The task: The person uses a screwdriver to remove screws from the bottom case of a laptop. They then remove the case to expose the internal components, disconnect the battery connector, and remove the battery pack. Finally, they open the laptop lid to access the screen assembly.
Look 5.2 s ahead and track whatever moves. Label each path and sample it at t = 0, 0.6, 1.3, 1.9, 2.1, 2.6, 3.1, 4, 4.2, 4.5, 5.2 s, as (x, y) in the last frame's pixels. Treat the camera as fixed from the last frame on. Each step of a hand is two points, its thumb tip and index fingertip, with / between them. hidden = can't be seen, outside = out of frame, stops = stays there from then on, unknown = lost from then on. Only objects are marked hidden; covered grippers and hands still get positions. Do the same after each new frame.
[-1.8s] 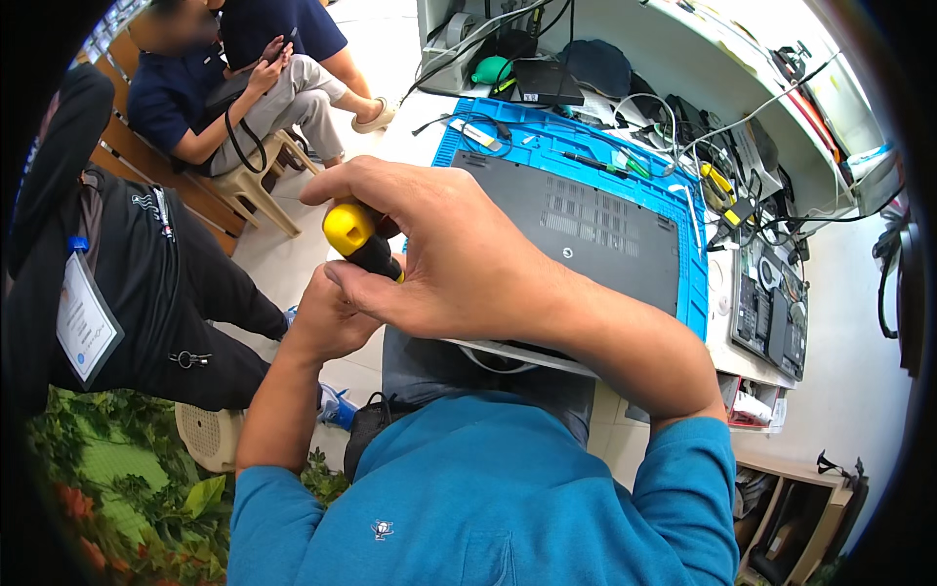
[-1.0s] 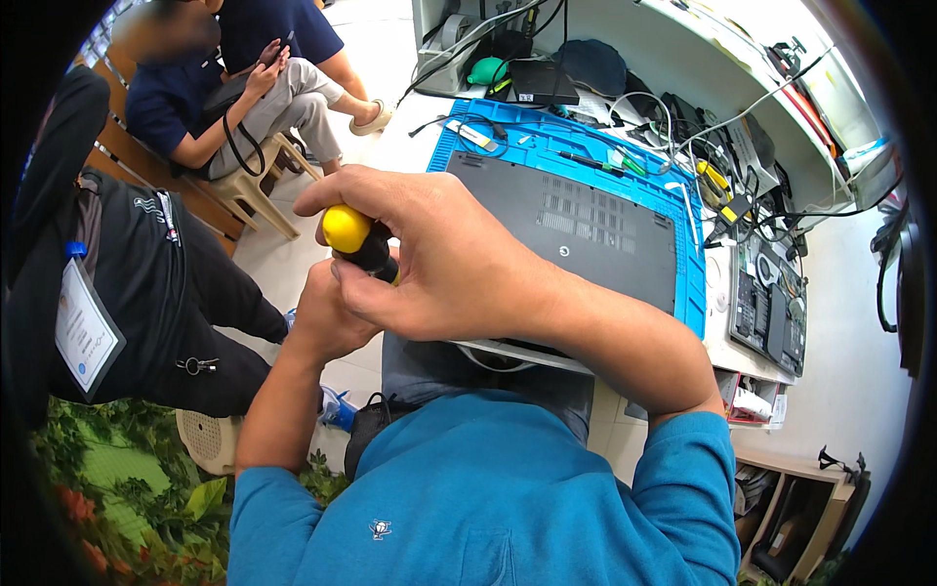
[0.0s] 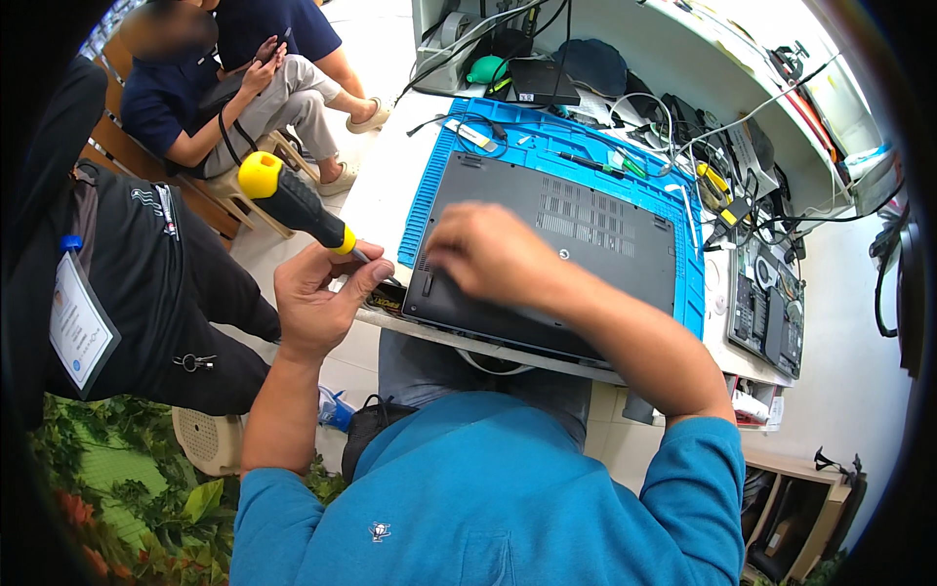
yellow and black screwdriver: (319, 223) (385, 152) (571, 269) (598, 302) (575, 274) (571, 282) (579, 283) (497, 228) (437, 202) (430, 193) (716, 319)
left hand: (386, 269)/(377, 254) (435, 205)/(434, 186) (541, 329)/(549, 319) (545, 348)/(553, 323) (544, 331)/(548, 312) (545, 331)/(542, 315) (554, 336)/(559, 312) (538, 294)/(536, 277) (493, 268)/(490, 250) (484, 261)/(483, 242) (673, 359)/(682, 351)
right hand: (439, 259)/(433, 251) (537, 142)/(537, 137) (576, 287)/(604, 213) (569, 301)/(597, 217) (567, 289)/(601, 203) (566, 291)/(585, 210) (583, 300)/(588, 217) (555, 311)/(562, 303) (556, 191)/(564, 189) (550, 135)/(545, 133) (719, 348)/(770, 299)

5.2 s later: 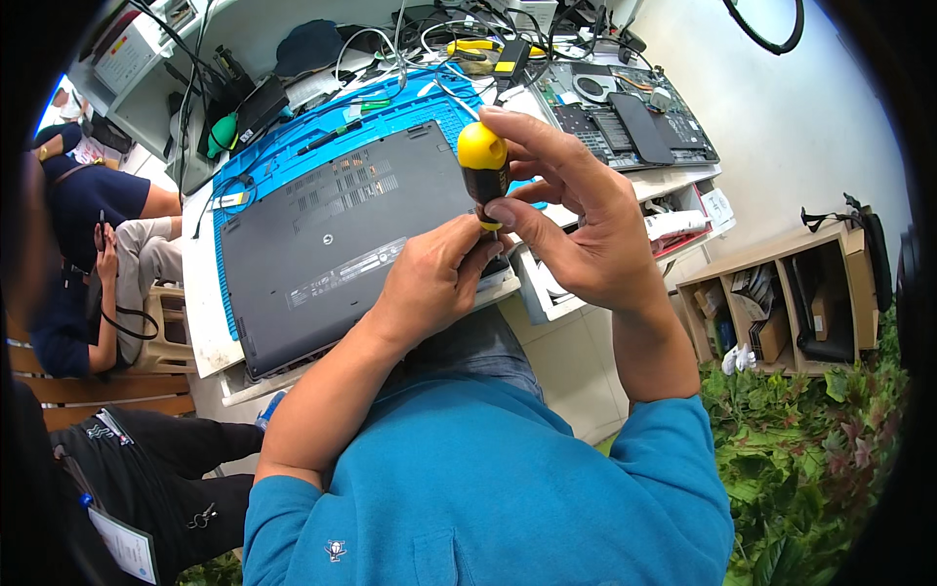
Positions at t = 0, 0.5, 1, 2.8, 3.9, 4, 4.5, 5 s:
yellow and black screwdriver: (486, 182) (506, 170) (526, 165) (388, 196) (446, 115) (450, 111) (479, 105) (473, 99)
left hand: (499, 249)/(499, 235) (500, 248)/(503, 234) (514, 257)/(507, 226) (428, 249)/(420, 204) (459, 160)/(458, 126) (459, 161)/(456, 131) (481, 175)/(467, 165) (496, 176)/(477, 171)
right hand: (495, 212)/(490, 114) (491, 201)/(519, 103) (470, 185)/(490, 94) (497, 272)/(501, 258) (450, 89)/(439, 31) (428, 91)/(414, 27) (442, 95)/(434, 49) (411, 76)/(423, 30)

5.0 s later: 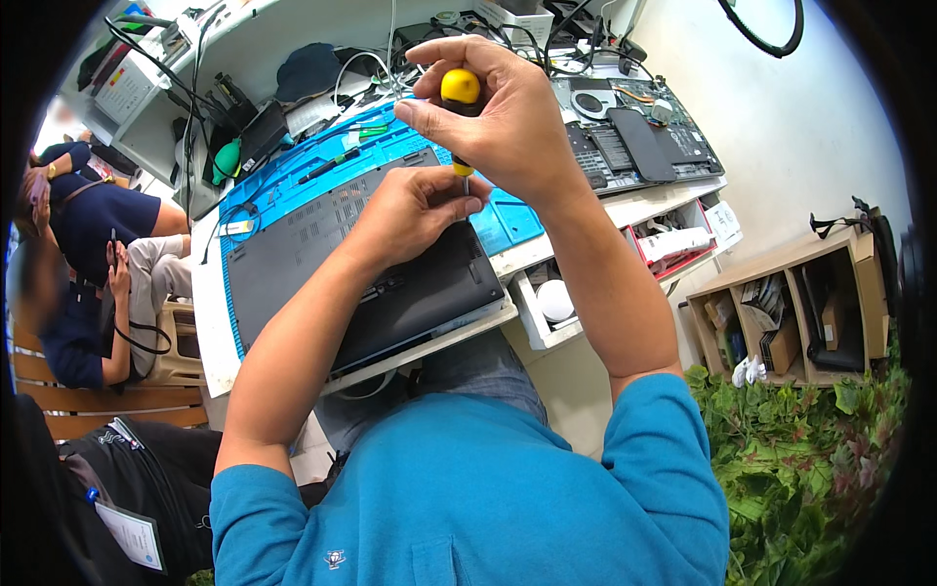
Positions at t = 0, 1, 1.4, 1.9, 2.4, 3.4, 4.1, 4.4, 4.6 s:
yellow and black screwdriver: (463, 132) (438, 125) (326, 111) (164, 233) (256, 185) (248, 185) stops
dark gray laptop with bottom cover: (334, 252) (334, 252) (334, 252) (334, 252) (334, 252) (284, 298) (286, 290) stops
left hand: (493, 204)/(476, 199) (472, 188)/(468, 178) (385, 176)/(384, 162) (189, 291)/(186, 277) (235, 221)/(231, 212) (271, 390)/(275, 371) (276, 394)/(272, 393) (273, 388)/(267, 387) (273, 389)/(266, 386)
right hand: (399, 112)/(410, 62) (479, 223)/(481, 207) (523, 221)/(515, 212) (500, 316)/(503, 266) (504, 306)/(509, 269) (482, 254)/(498, 210) (489, 257)/(491, 212) stops

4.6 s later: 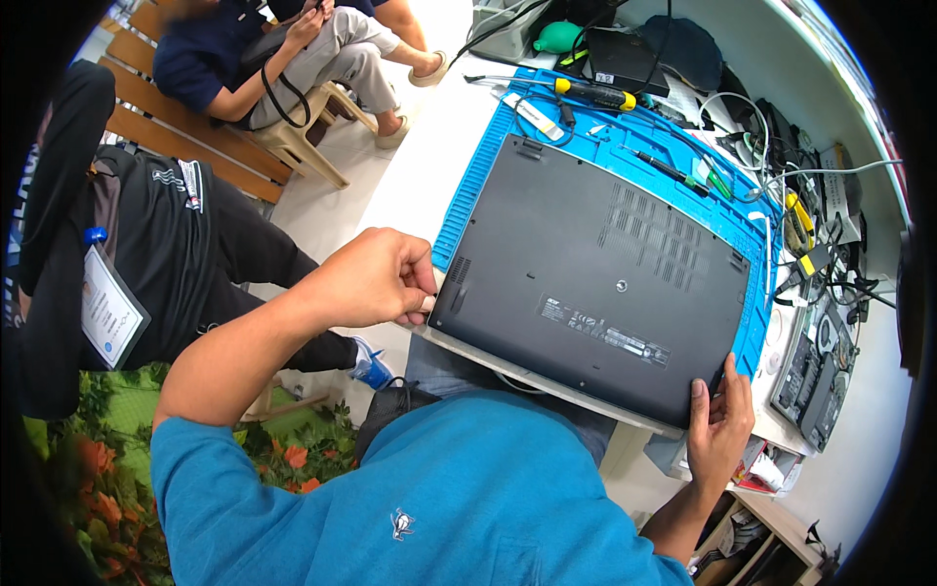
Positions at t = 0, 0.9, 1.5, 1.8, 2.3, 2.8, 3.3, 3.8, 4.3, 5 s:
dark gray laptop with bottom cover: (603, 286) (607, 285) (606, 284) (611, 281) (612, 281) (609, 283) (620, 299) (618, 293) (616, 292) (609, 290)
left hand: (428, 304)/(423, 296) (480, 175)/(472, 163) (429, 298)/(423, 285) (425, 303)/(431, 286) (422, 301)/(424, 275) (405, 302)/(433, 300) (408, 294)/(435, 299) (410, 293)/(434, 298) (412, 309)/(425, 263) (416, 326)/(431, 267)
right hand: (700, 385)/(728, 353) (697, 386)/(733, 353) (475, 339)/(438, 288) (471, 339)/(429, 293) (458, 336)/(430, 305) (531, 390)/(607, 348) (622, 398)/(702, 394) (660, 400)/(691, 385) (683, 423)/(714, 383) (733, 352)/(717, 363)

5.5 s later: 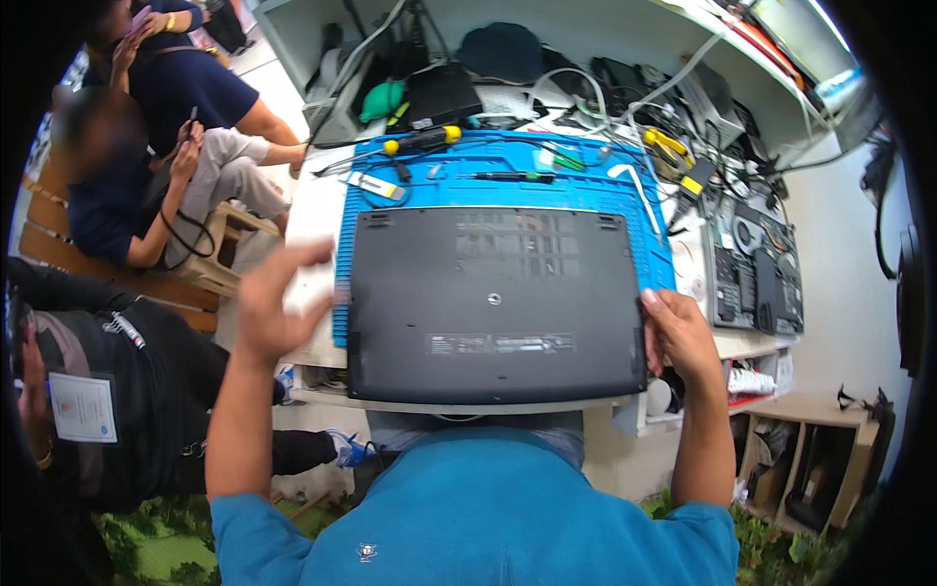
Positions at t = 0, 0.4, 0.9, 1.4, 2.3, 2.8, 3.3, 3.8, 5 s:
yellow and black screwdriver: (404, 144) (407, 140) (375, 123) (584, 118) (461, 210) (491, 239) (509, 243) (492, 240) (360, 151)
left hand: (339, 291)/(325, 244) (389, 153)/(393, 134) (352, 142)/(370, 102) (587, 148)/(570, 28) (467, 238)/(417, 111) (479, 268)/(495, 161) (505, 257)/(521, 162) (485, 240)/(508, 136) (350, 132)/(295, 74)
right hand: (644, 289)/(645, 321) (636, 296)/(628, 309) (632, 316)/(628, 305) (632, 316)/(627, 312) (636, 311)/(635, 301) (636, 309)/(637, 302) (636, 311)/(638, 299) (636, 305)/(638, 297) (634, 308)/(632, 305)

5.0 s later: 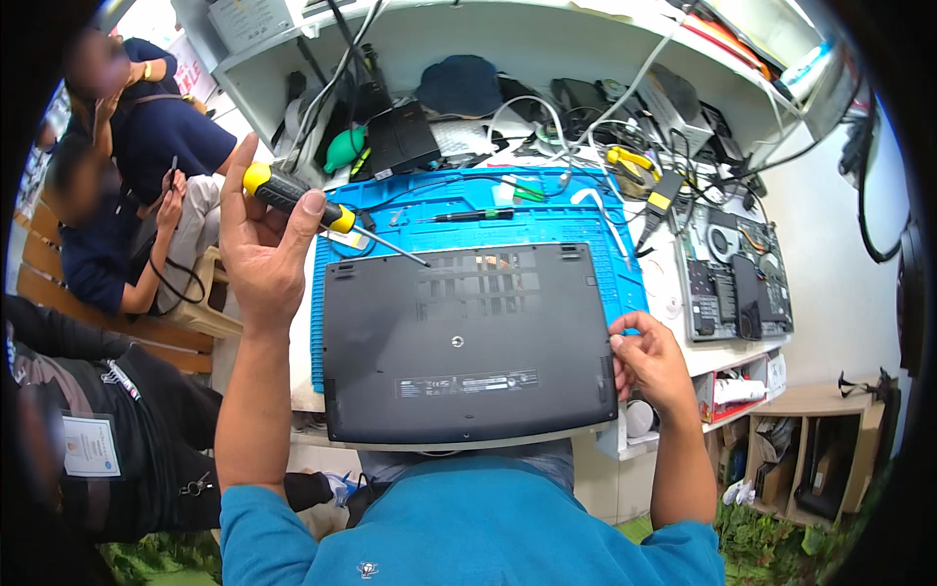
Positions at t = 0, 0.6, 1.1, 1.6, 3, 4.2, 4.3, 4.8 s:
yellow and black screwdriver: (322, 212) (250, 210) (373, 199) (357, 209) stops
left hand: (313, 193)/(260, 137) (259, 192)/(229, 138) (375, 213)/(400, 169) (341, 374)/(330, 355) (331, 320)/(338, 266) (335, 284)/(347, 252) (333, 265)/(342, 254) (337, 264)/(340, 247)
right hand: (611, 337)/(610, 333) (621, 340)/(621, 335) (623, 338)/(626, 334) (624, 330)/(623, 327) (353, 436)/(332, 404) (338, 438)/(319, 411) (331, 437)/(311, 409) (333, 366)/(329, 319)

